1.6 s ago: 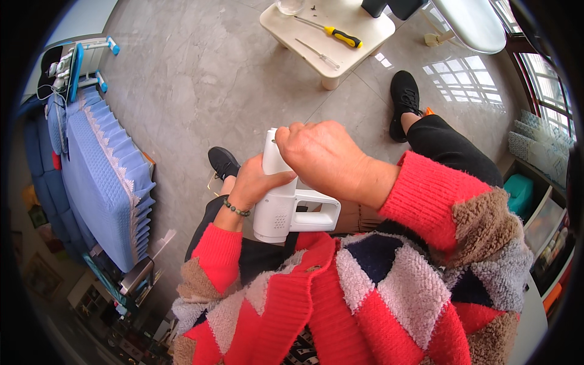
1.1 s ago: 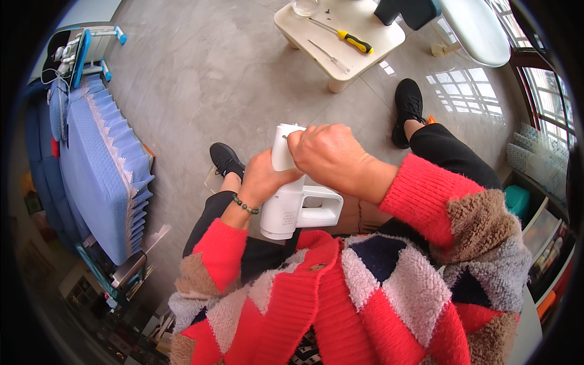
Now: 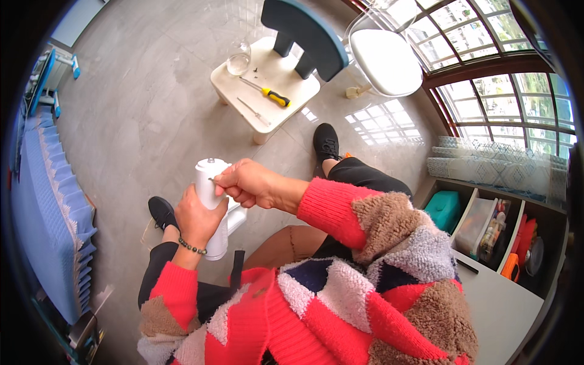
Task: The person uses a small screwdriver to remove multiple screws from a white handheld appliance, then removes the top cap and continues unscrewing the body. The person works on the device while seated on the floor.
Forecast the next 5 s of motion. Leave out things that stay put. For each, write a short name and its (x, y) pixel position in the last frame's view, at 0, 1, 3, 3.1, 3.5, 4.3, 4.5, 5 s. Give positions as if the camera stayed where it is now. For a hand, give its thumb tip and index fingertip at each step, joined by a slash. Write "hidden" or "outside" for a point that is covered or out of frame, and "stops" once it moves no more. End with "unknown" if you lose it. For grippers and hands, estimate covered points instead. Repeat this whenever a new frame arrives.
white handheld spray gun: (219, 215) (203, 203) (211, 211) (210, 211) (205, 205) stops
small black-handled screwdriver: (214, 180) (209, 171) (205, 166) (205, 166) (207, 167) (204, 166) (202, 164) (208, 170)
left hand: (223, 199)/(203, 191) (209, 186)/(187, 181) (216, 189)/(195, 182) (217, 190)/(195, 183) (211, 186)/(189, 180) stops
right hand: (215, 182)/(221, 193) (208, 171)/(219, 182) (215, 173)/(226, 168) (216, 173)/(226, 169) (209, 163)/(217, 176) (207, 167)/(218, 174) (214, 169)/(221, 165) (208, 165)/(214, 180)

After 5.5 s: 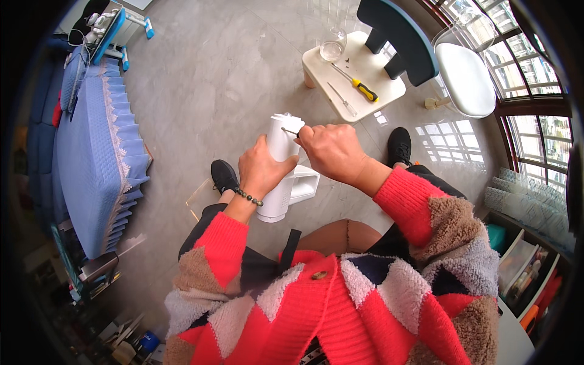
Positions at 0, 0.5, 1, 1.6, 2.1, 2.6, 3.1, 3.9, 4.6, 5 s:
white handheld spray gun: (285, 177) (280, 171) (226, 147) (223, 159) (257, 137) (266, 142) (256, 139) stops
small black-handled screwdriver: (297, 135) (288, 128) (356, 106) (326, 169) (320, 191) (315, 204) (304, 225) (298, 226) (297, 226) (293, 224)
left hand: (296, 158)/(272, 146) (290, 151)/(265, 139) (201, 150)/(208, 108) (180, 134)/(213, 120) (280, 193)/(280, 163) (266, 195)/(270, 181) (251, 186)/(255, 174) (246, 185)/(251, 175) stops
right hand: (302, 144)/(313, 141) (291, 132)/(303, 143) (338, 109)/(339, 119) (300, 183)/(309, 182) (295, 191)/(294, 193) (294, 207)/(299, 207) (304, 229)/(302, 231) (306, 237)/(299, 239) (306, 241)/(300, 243) (304, 233)/(298, 233)

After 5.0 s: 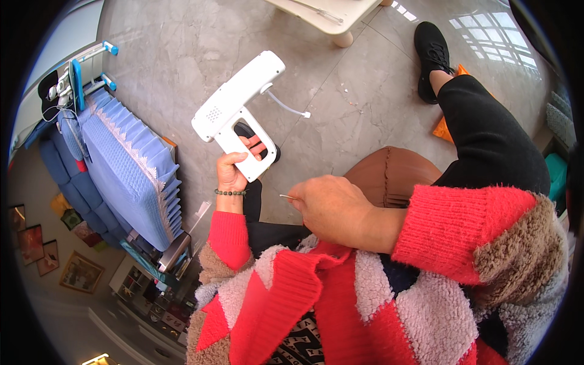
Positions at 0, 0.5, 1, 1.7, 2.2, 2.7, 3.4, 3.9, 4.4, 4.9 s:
white handheld spray gun: (235, 105) (227, 97) (213, 91) (221, 93) (204, 81) (206, 81) (199, 76) (189, 75) (202, 65) (174, 84)
small black-handled screwdriver: (291, 197) (288, 156) (288, 146) (293, 141) (280, 118) (286, 114) (286, 114) (260, 114) (260, 111) (259, 116)
left hand: (243, 157)/(246, 141) (244, 151)/(244, 135) (238, 152)/(237, 131) (253, 153)/(244, 133) (240, 130)/(229, 107) (243, 134)/(225, 108) (235, 136)/(216, 109) (220, 126)/(210, 101) (235, 132)/(213, 115) (220, 135)/(201, 115)
right hand: (304, 209)/(302, 204) (311, 170)/(312, 162) (310, 154)/(308, 148) (309, 154)/(313, 148) (277, 108)/(293, 113) (287, 113)/(298, 127) (279, 121)/(293, 117) (283, 119)/(286, 115) (254, 110)/(277, 118) (260, 112)/(285, 116)

